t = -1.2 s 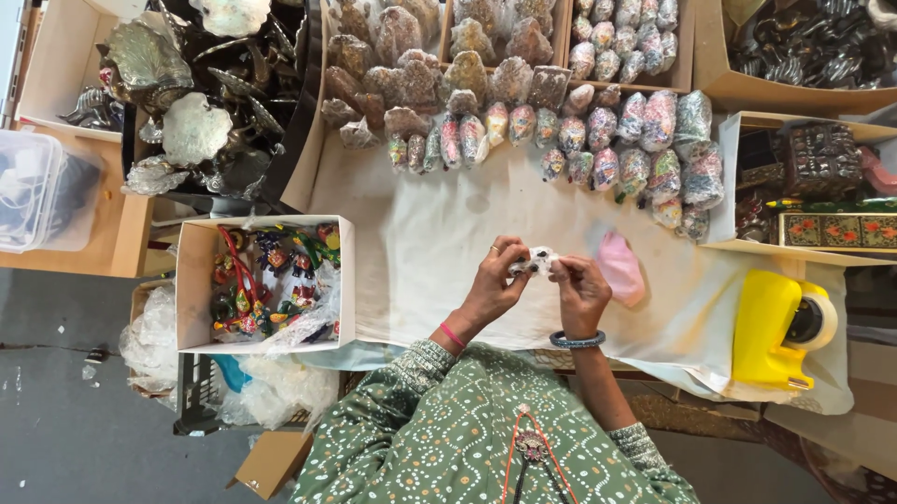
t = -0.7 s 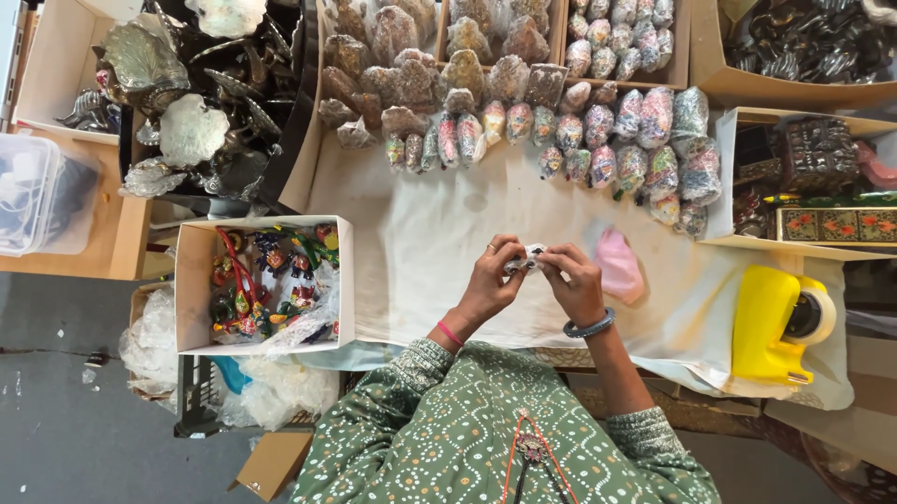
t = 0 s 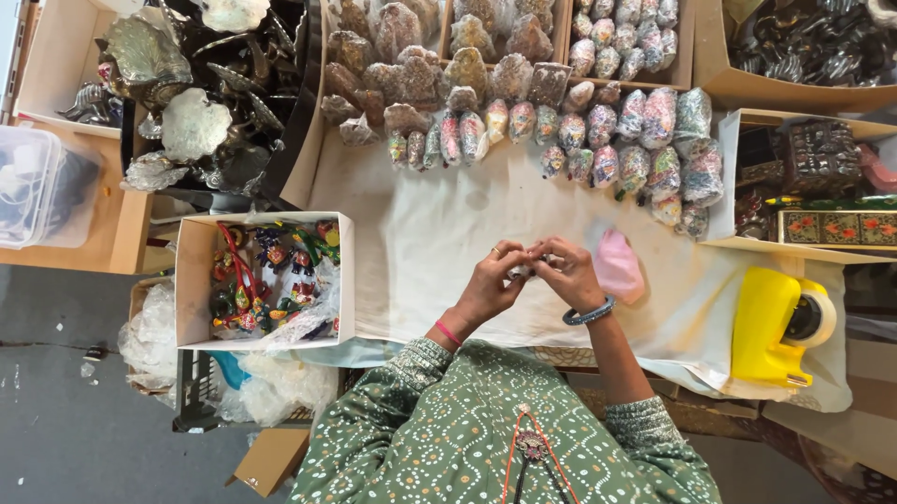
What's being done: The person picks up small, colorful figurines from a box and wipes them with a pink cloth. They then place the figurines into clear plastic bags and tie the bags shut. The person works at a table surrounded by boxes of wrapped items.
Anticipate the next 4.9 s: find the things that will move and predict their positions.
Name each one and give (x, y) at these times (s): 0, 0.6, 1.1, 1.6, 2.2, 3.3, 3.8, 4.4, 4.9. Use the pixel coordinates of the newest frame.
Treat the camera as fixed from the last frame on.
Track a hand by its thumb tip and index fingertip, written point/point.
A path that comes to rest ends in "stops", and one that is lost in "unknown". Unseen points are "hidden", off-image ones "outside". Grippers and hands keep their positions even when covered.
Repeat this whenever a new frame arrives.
small figurine in clear plastic wrap: (524, 269) (512, 257) (501, 249) stops
left hand: (524, 274)/(530, 256) (514, 263)/(513, 247) (497, 253)/(493, 244) (496, 251)/(491, 244) (496, 255)/(493, 245) (495, 253)/(495, 247) (497, 254)/(498, 240) (498, 248)/(496, 241) (495, 255)/(497, 241)
right hand: (534, 261)/(532, 255) (516, 262)/(516, 251) (516, 257)/(517, 246) (497, 248)/(495, 245) (523, 249)/(522, 245) (502, 247)/(514, 243) (509, 266)/(499, 248) (501, 248)/(504, 236) (501, 259)/(496, 247)

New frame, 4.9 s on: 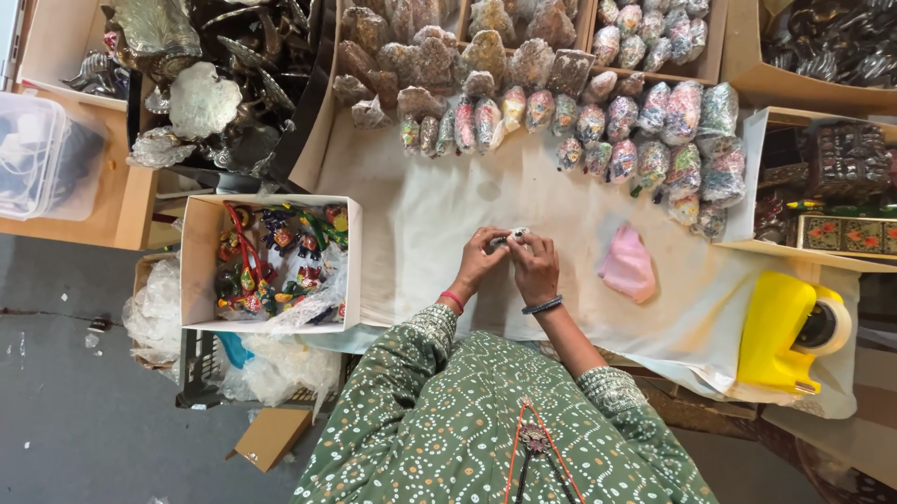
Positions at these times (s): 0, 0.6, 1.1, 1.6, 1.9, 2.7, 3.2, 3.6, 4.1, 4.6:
right hand: (512, 250)/(508, 238) (526, 258)/(536, 245) (523, 253)/(525, 249) (523, 246)/(522, 242) (521, 244)/(511, 240) (521, 243)/(520, 240) (532, 246)/(534, 233) (519, 246)/(520, 241) stops

